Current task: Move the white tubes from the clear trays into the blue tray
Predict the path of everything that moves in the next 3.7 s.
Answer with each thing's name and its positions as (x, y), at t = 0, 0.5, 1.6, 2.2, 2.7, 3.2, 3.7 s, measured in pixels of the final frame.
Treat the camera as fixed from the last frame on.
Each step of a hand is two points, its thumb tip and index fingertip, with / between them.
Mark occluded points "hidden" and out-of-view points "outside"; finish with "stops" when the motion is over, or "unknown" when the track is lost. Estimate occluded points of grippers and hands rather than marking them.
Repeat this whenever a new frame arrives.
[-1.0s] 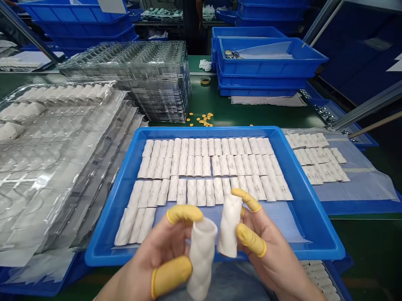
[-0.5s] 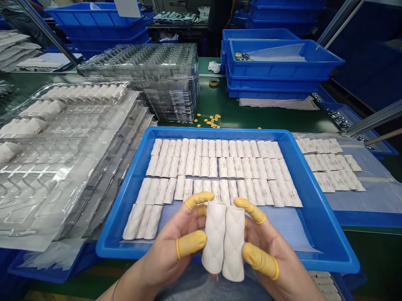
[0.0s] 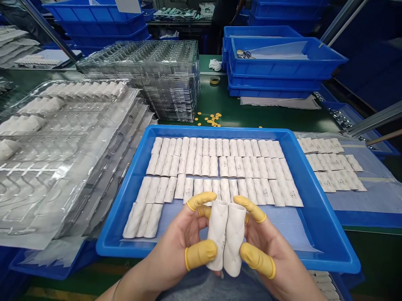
white quilted tube: (234, 239) (235, 235) (248, 237) (235, 226) (232, 241) (235, 238) (235, 238)
white quilted tube: (217, 235) (215, 235) (217, 233) (215, 222) (213, 234) (217, 240) (217, 240)
left hand: (215, 245)/(215, 197) (213, 236)/(216, 198) (219, 242)/(225, 223) (218, 234)/(214, 206) (212, 248)/(208, 196) (209, 239)/(211, 197) (214, 252)/(214, 200)
right hand: (245, 243)/(236, 198) (249, 240)/(236, 197) (242, 242)/(249, 225) (237, 234)/(246, 214) (245, 245)/(239, 201) stops

